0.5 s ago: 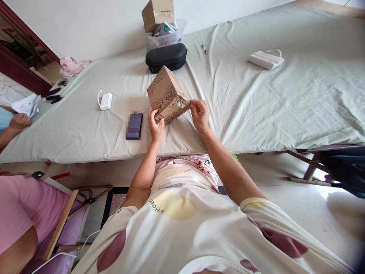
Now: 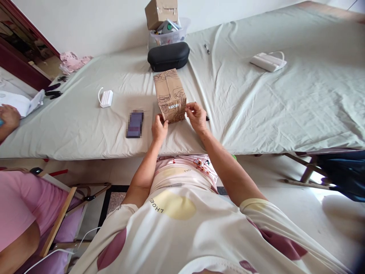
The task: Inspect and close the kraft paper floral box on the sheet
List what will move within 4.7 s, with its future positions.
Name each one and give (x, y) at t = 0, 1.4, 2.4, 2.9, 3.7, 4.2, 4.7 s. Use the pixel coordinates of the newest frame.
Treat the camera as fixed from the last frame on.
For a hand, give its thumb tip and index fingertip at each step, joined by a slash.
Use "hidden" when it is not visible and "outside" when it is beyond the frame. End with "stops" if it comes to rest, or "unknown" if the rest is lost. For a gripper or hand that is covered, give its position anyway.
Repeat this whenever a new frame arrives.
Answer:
floral kraft paper box: (170, 96) (161, 95) (167, 100) (172, 101) (176, 99) stops
black marker pen: (207, 118) (207, 118) hidden hidden hidden (201, 114) (200, 112)
left hand: (167, 121)/(163, 116) (165, 111)/(145, 106) unknown
right hand: (185, 108)/(185, 106) (173, 123)/(167, 121) (182, 112)/(179, 101) (195, 103)/(195, 94) (199, 101)/(200, 92) (206, 111)/(204, 108) (198, 113)/(196, 110)

